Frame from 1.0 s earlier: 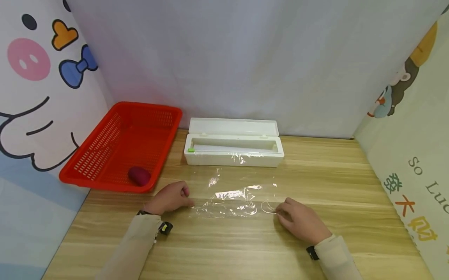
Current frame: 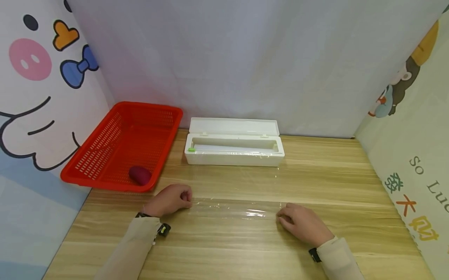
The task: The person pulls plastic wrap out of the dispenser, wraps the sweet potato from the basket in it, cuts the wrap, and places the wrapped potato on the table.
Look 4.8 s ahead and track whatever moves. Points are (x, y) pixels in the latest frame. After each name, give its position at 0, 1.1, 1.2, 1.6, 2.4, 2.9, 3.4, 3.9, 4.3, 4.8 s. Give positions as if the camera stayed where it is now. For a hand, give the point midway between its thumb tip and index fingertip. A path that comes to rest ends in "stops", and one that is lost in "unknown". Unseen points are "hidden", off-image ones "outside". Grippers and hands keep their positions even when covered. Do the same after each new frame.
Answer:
clear plastic wrap sheet: (235, 191) (235, 191) (235, 191) (248, 186) stops
left hand: (189, 200) (188, 206) (187, 207) (186, 197) (186, 157) (185, 150) (187, 148) (194, 146) (194, 144) (190, 147)
right hand: (273, 214) (278, 210) (277, 210) (278, 209) (271, 197) (263, 182) (252, 167) (222, 158) (201, 151) (191, 155)

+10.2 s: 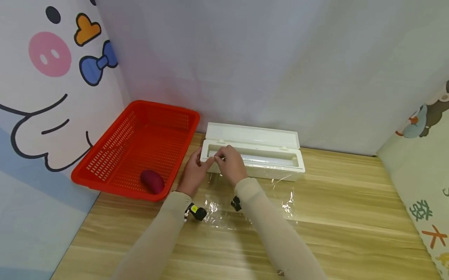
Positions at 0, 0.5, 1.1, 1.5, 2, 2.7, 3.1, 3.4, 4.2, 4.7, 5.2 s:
right hand: (212, 157) (212, 158) (212, 159) (212, 158) (211, 159) (212, 159) (212, 159) (217, 159) (222, 161) stops

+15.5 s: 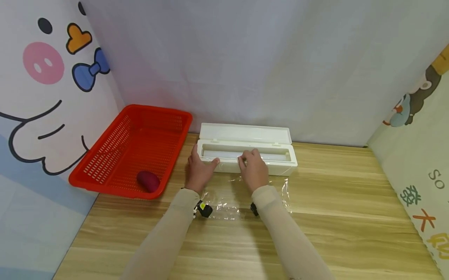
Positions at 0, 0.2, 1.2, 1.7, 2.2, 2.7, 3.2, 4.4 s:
left hand: (205, 150) (205, 150) (205, 150) (205, 150) (203, 150) (211, 150) (224, 162) (222, 166)
right hand: (236, 158) (237, 158) (242, 158) (251, 159) stops

